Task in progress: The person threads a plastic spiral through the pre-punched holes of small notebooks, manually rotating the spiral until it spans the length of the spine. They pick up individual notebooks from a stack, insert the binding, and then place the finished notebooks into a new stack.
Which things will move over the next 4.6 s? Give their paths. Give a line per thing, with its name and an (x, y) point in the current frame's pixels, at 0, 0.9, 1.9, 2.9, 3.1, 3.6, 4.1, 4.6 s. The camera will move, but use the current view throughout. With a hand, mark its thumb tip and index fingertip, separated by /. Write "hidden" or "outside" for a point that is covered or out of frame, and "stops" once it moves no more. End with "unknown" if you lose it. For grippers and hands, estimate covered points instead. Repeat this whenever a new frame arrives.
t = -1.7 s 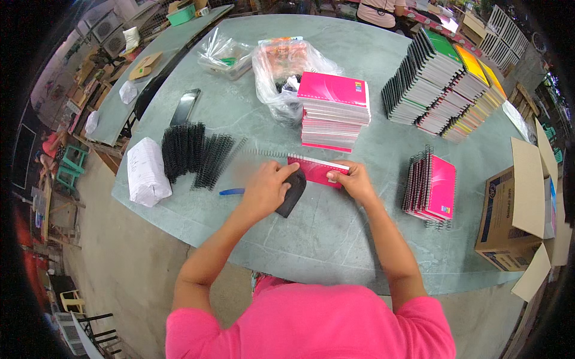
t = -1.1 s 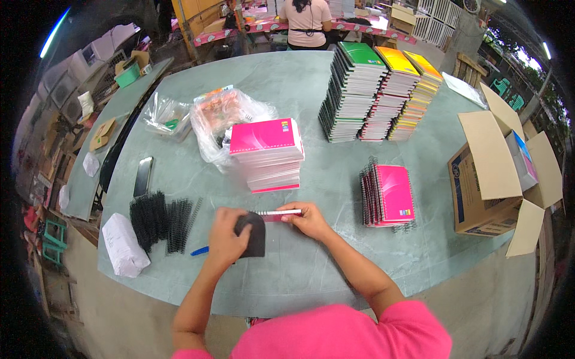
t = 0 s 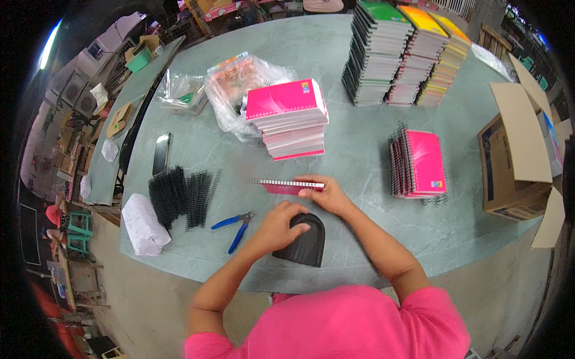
small pink notebook: (291, 187) (300, 191) (306, 194) (425, 161) stops
small pink notebook: (281, 98) (281, 98) (281, 98) (281, 98) (281, 98) (321, 161) (293, 195) (302, 190)
black plastic spiral coil: (281, 182) (294, 187) (290, 190) (410, 160) (415, 161) stops
left hand: (305, 226)/(305, 210) (301, 194)/(295, 177) (315, 194)/(314, 185) (317, 200)/(319, 180) (273, 139)/(269, 120) (285, 175)/(290, 163) (294, 198)/(291, 192) (209, 211)/(203, 210)
right hand: (302, 189)/(296, 181) (314, 194)/(309, 183) (314, 196)/(311, 190) (443, 163)/(445, 153) (459, 162)/(466, 144) (332, 162)/(335, 139) (294, 189)/(294, 177) (288, 197)/(281, 192)

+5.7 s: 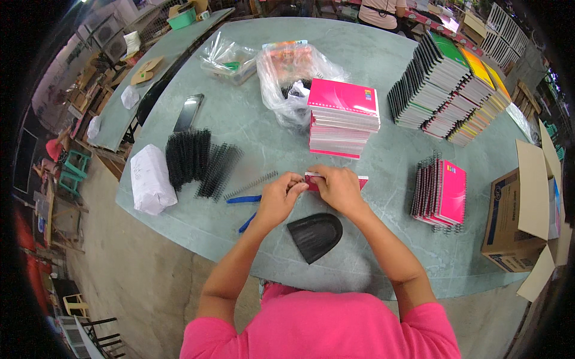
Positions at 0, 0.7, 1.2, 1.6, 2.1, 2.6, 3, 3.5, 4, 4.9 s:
black rubber pad: (315, 236) (315, 236) (315, 236) (315, 236) (315, 236) (319, 237) (293, 194) (311, 196) (322, 194) (328, 247)
black plastic spiral coil: (253, 184) (259, 182) (258, 182) (263, 179) (261, 182) (268, 178) (268, 170) (303, 164) (316, 164) (325, 182)
left hand: (304, 184)/(301, 180) (305, 172)/(297, 170) (300, 182)/(295, 189) (303, 183)/(299, 176) (303, 175)/(299, 170) (331, 228)/(340, 207) (291, 192)/(291, 172) (306, 186)/(313, 172) (318, 185)/(326, 172) (328, 190)/(327, 176)
right hand: (317, 180)/(314, 175) (316, 183)/(311, 175) (313, 188)/(306, 181) (314, 184)/(310, 176) (314, 177)/(313, 165) (329, 180)/(329, 165) (337, 178)/(335, 173) (336, 183)/(334, 175) (333, 186)/(328, 176) (333, 188)/(328, 180)

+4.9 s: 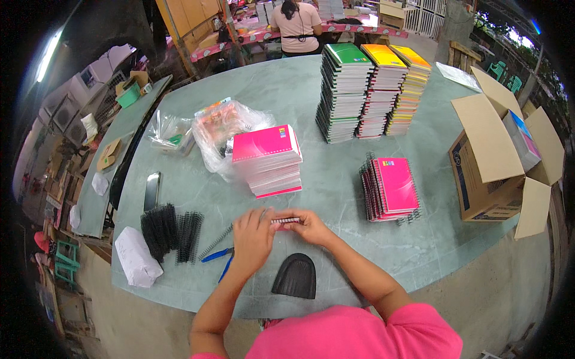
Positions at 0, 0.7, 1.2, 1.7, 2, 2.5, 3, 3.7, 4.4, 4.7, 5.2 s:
small pink notebook: (281, 223) (282, 223) (267, 229) (342, 178) (398, 182) stops
small pink notebook: (262, 143) (262, 143) (262, 143) (262, 143) (262, 143) (262, 143) (275, 168) (293, 221) (291, 220) (292, 220) (285, 218)
black plastic spiral coil: (274, 222) (277, 220) (266, 226) (338, 172) (385, 184) stops
left hand: (276, 228)/(272, 216) (282, 223)/(279, 213) (295, 226)/(294, 218) (276, 217)/(270, 204) (275, 232)/(277, 226) (249, 171)/(249, 160) (249, 191)/(252, 181) (197, 250)/(191, 246) (191, 248)/(181, 247) (189, 252)/(180, 248) (155, 223)/(149, 217)
right hand: (283, 224)/(277, 219) (291, 223)/(289, 220) (292, 224)/(290, 222) (360, 199)/(356, 186) (402, 208)/(397, 195) (391, 213)/(390, 199) (332, 221)/(330, 212) (287, 228)/(282, 226) (282, 224)/(279, 221) (283, 227)/(279, 224) (279, 223)/(277, 219)

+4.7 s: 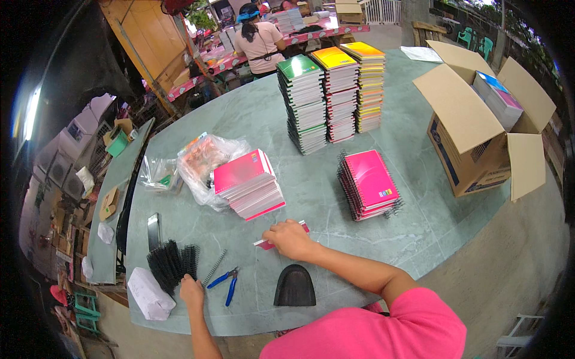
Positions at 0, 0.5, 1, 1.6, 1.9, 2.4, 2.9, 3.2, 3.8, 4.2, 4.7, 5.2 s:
black rubber pad: (295, 286) (295, 286) (295, 286) (295, 286) (295, 286) (295, 286) (241, 252) (232, 241) (258, 250) (259, 233) (300, 288) (296, 289)
small pink notebook: (282, 235) (275, 234) (276, 233) (280, 234) (279, 233) (278, 234) (274, 234) (270, 233) (277, 234) (281, 234) (270, 236) (274, 238)
black plastic spiral coil: hidden (152, 270) (243, 251) (249, 248) (241, 254) (235, 254) (239, 247) (242, 242) (248, 233) (253, 234) (259, 235) (269, 239)
left hand: (197, 282)/(188, 279) (158, 258)/(152, 254) (250, 249)/(245, 241) (251, 247)/(247, 244) (250, 253)/(246, 249) (251, 254)/(245, 248) (250, 253)/(241, 243) (233, 239)/(225, 232) (252, 245)/(248, 234) (252, 232)/(248, 222) (300, 272)/(297, 263) (268, 244)/(263, 235)
right hand: (275, 243)/(271, 240) (271, 240)/(268, 237) (263, 237)/(262, 232) (265, 245)/(262, 241) (259, 245)/(256, 240) (257, 247)/(255, 241) (284, 229)/(281, 223) (277, 234)/(272, 228) (283, 236)/(278, 231) (282, 239)/(274, 234) (281, 238)/(274, 230) (288, 237)/(282, 228)

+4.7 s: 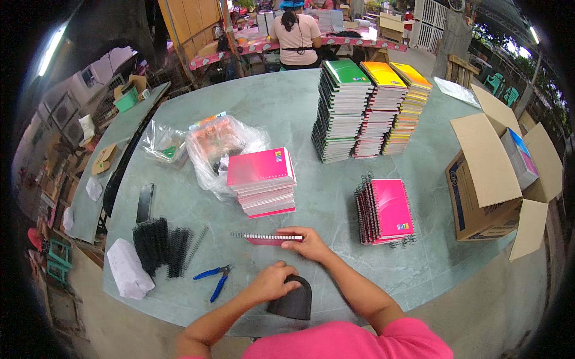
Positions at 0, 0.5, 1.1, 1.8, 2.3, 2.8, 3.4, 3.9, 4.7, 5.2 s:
small pink notebook: (273, 240) (278, 243) (284, 239) (276, 243) (271, 248) (330, 205) (392, 202) stops
small pink notebook: (258, 166) (258, 166) (258, 166) (258, 166) (258, 166) (258, 166) (258, 166) (257, 166) (291, 239) (289, 237)
black plastic spiral coil: (262, 236) (271, 243) (280, 237) (274, 238) (267, 247) (353, 203) (378, 203) (380, 207) stops
black plastic spiral coil: (195, 250) (195, 250) (195, 250) (195, 250) (195, 250) (195, 250) (195, 250) (195, 250) (195, 250) (183, 246)
left hand: (296, 282)/(294, 272) (271, 249)/(267, 238) (281, 244)/(282, 233) (301, 242)/(299, 234) (296, 247)/(294, 238) (307, 266)/(308, 243) (277, 237)/(278, 225) (234, 193)/(236, 180) (191, 260)/(187, 256) (170, 235)/(173, 232)
right hand: (284, 244)/(278, 234) (292, 244)/(287, 234) (292, 243)/(289, 239) (298, 241)/(294, 240) (294, 245)/(292, 240) (347, 212)/(357, 187) (410, 212)/(413, 196) (340, 221)/(337, 201) (286, 246)/(284, 244) (274, 238)/(275, 234)

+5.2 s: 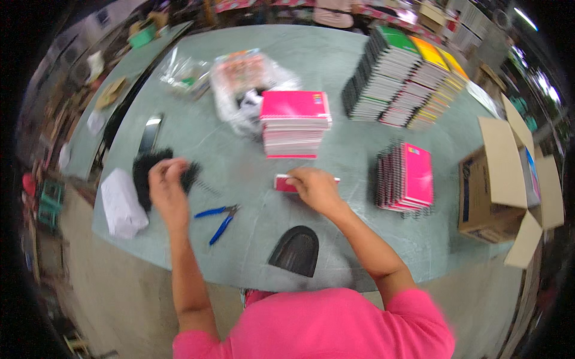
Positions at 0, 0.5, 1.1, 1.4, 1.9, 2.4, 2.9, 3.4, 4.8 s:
black rubber pad: (296, 251) (296, 251) (296, 251) (296, 251) (296, 251) (296, 251) (296, 251) (277, 201) (287, 172)
black plastic spiral coil: (190, 178) (258, 193) (258, 212) (261, 217) (253, 214) (253, 191) (258, 185) (250, 170) hidden
left hand: (178, 165)/(181, 162) (271, 189)/(269, 186) (264, 178)/(269, 201) (267, 182)/(271, 204) (273, 188)/(270, 200) (267, 193)/(264, 184) (278, 204)/(270, 191) (271, 188)/(269, 174) (286, 171)/(287, 158)
right hand: (289, 182)/(291, 179) (286, 183)/(286, 180) (285, 188)/(282, 183) (286, 187)/(282, 181) (286, 190)/(280, 182) (276, 189)/(278, 178) (275, 187)/(276, 177) (313, 185)/(312, 178) (301, 191)/(294, 182)

